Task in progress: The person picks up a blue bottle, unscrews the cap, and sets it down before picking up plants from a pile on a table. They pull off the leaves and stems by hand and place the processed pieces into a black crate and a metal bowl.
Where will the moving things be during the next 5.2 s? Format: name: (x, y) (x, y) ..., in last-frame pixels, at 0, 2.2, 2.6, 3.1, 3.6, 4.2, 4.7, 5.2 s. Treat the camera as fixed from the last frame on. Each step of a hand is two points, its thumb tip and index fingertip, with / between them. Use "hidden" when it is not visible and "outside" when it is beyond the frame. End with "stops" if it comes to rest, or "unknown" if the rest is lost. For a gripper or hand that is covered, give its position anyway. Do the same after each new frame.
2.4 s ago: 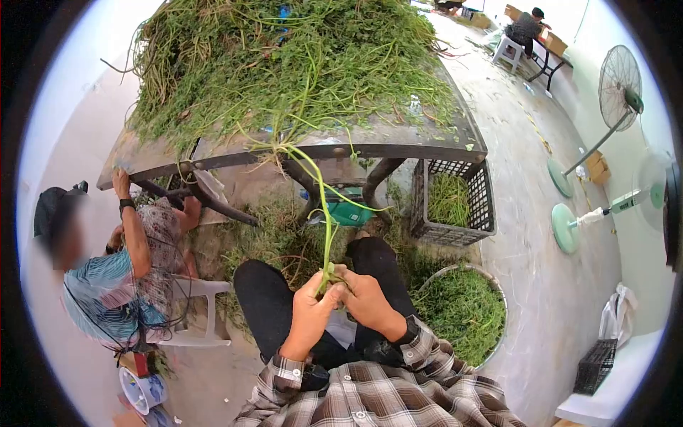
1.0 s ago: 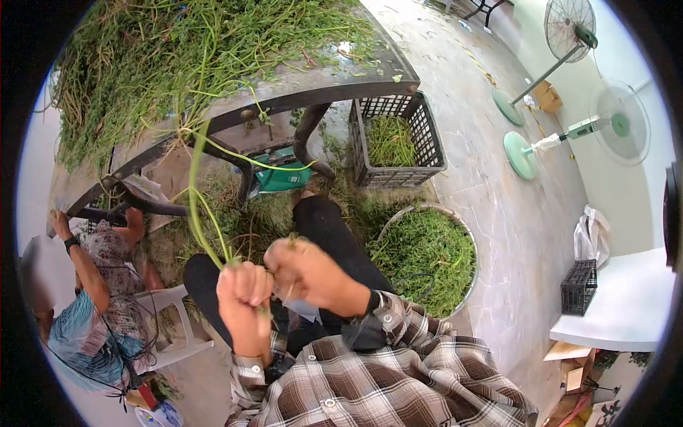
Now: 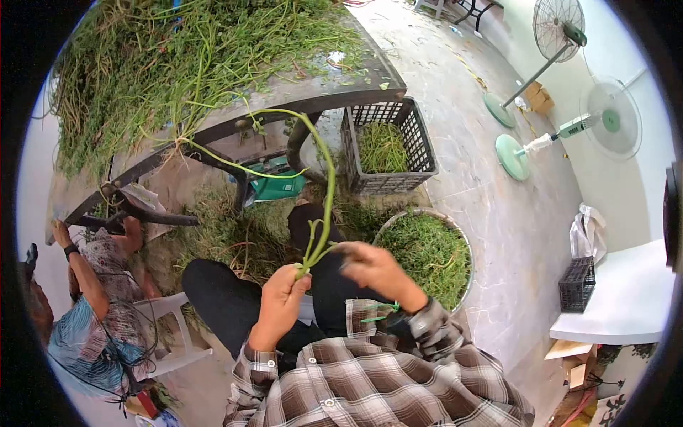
bare green plant stem with root: (327, 208) hidden hidden (391, 149) (380, 150) (397, 122) (422, 109) (427, 89)

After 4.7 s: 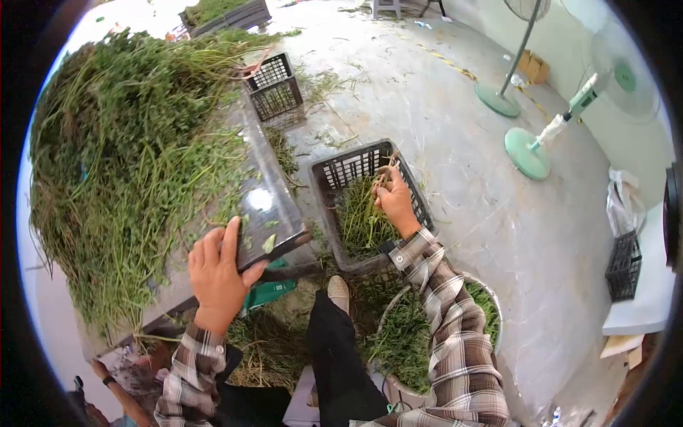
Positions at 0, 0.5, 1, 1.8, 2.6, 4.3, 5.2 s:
bare green plant stem with root: (382, 179) (376, 157) (377, 157) (210, 391) (219, 403) (256, 395) (230, 395)
left hand: (267, 264)/(233, 219) (259, 265)/(227, 224) (257, 267)/(221, 229) (190, 403)/(191, 385) (202, 415)/(213, 419) (244, 418)/(245, 412) (226, 410)/(231, 410)
right hand: (378, 187)/(376, 172) (373, 162)/(374, 136) (360, 175)/(380, 125) (219, 413)/(216, 407) (226, 418)/(233, 420) (244, 405)/(245, 402) (363, 251)/(364, 233)

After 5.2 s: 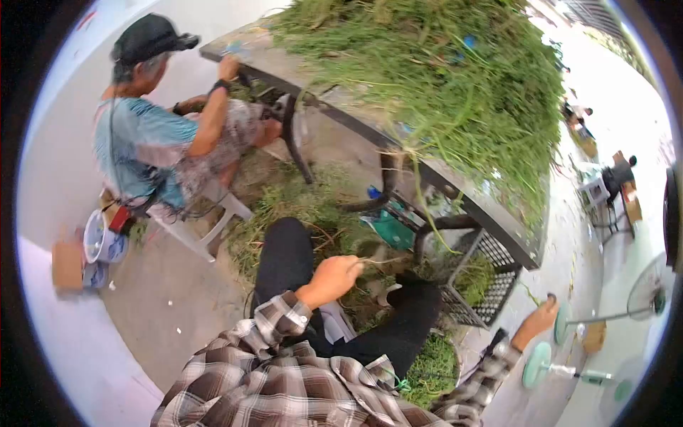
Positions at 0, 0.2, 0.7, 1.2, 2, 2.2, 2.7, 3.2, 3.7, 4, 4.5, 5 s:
left hand: (361, 267)/(354, 269) (358, 268)/(357, 252) (389, 161)/(392, 147) (410, 147)/(400, 130) (409, 93)/(405, 94) (405, 97)/(401, 97) (422, 142)/(407, 133) (417, 121)/(409, 112) (431, 151)/(419, 130) (421, 142)/(413, 134) (428, 148)/(416, 128) (419, 142)/(407, 129)
right hand: (548, 298)/(548, 294) (532, 289)/(537, 284) (488, 292)/(489, 281) (426, 299)/(420, 294) stops

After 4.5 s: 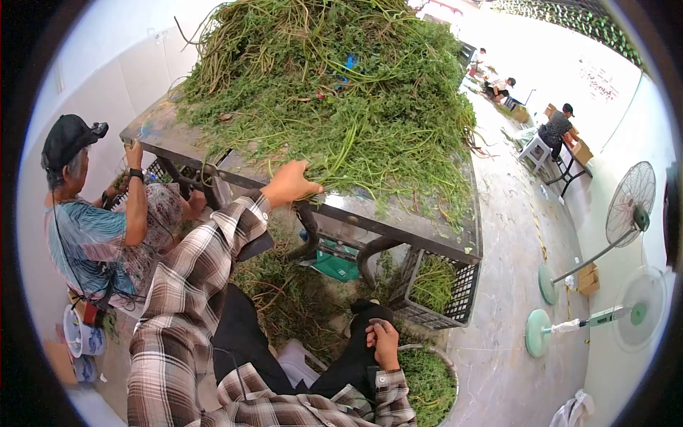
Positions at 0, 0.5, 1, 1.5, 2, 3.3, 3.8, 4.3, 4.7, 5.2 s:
leafy green plant with long branching stems: (337, 162) (335, 156) (321, 75) (312, 23) (286, 2) (266, 284) (297, 289) (278, 280) (289, 290) (337, 308)
left hand: (320, 187)/(306, 170) (310, 183)/(299, 173) (292, 71)/(286, 68) (286, 10)/(282, 12) (283, 10)/(281, 21) (268, 298)/(278, 309) (300, 307)/(306, 322) (286, 307)/(291, 312) (295, 322)/(298, 309) (321, 340)/(318, 337)
right hand: (377, 323)/(371, 321) (378, 323)/(372, 320) (379, 323)/(373, 320) (379, 321)/(372, 319) (378, 321)/(371, 319) (318, 320)/(309, 325) (355, 313)/(348, 318) (381, 311)/(368, 312) (285, 334)/(289, 316) (397, 292)/(394, 303)

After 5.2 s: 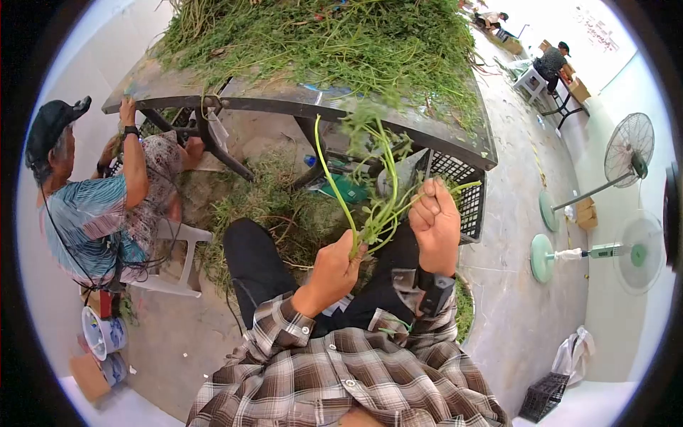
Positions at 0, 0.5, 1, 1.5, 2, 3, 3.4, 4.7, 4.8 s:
leafy green plant with long branching stems: (379, 203) (378, 208) (367, 208) (380, 213) (387, 222) (389, 221) (387, 222) (394, 222) (399, 214)
left hand: (362, 245)/(357, 243) (357, 248)/(357, 242) (345, 243)/(343, 243) (369, 245)/(369, 247) (364, 250)/(364, 251) (359, 248)/(359, 255) stops
right hand: (434, 183)/(433, 194) (391, 222)/(383, 201) (478, 213)/(475, 216) (451, 269)/(450, 259) (402, 225)/(402, 215) (455, 216)/(447, 218) (391, 234)/(385, 228) (404, 197)/(401, 194) (421, 200)/(418, 199)

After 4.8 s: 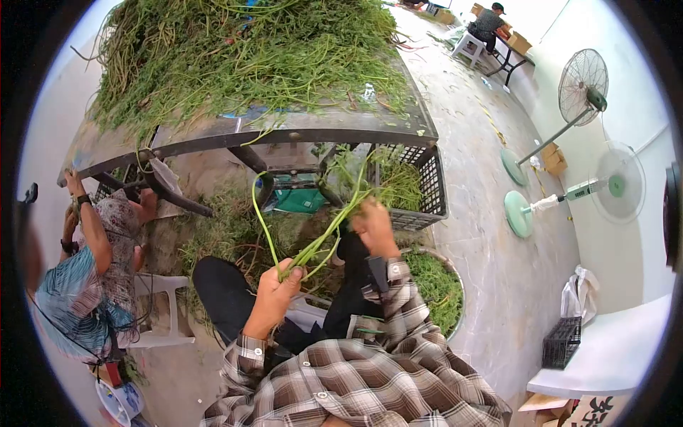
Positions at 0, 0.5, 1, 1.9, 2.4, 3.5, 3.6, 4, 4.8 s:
leafy green plant with long branching stems: (335, 222) (323, 234) (335, 244) (335, 253) (344, 254) (344, 267) (346, 268) (342, 286) (324, 274)
left hand: (302, 269)/(306, 277) (290, 271)/(292, 282) (293, 285)/(295, 291) (293, 292)/(294, 302) (298, 292)/(297, 301) (299, 297)/(298, 305) (299, 298)/(299, 306) (300, 310)/(296, 317) (281, 305)/(275, 316)
right hand: (364, 197)/(361, 197) (457, 269)/(457, 269) (385, 235)/(385, 216) (430, 225)/(427, 224) (382, 242)/(387, 220) (442, 269)/(444, 264) (432, 260)/(431, 255) (379, 247)/(364, 237) (442, 244)/(440, 244)

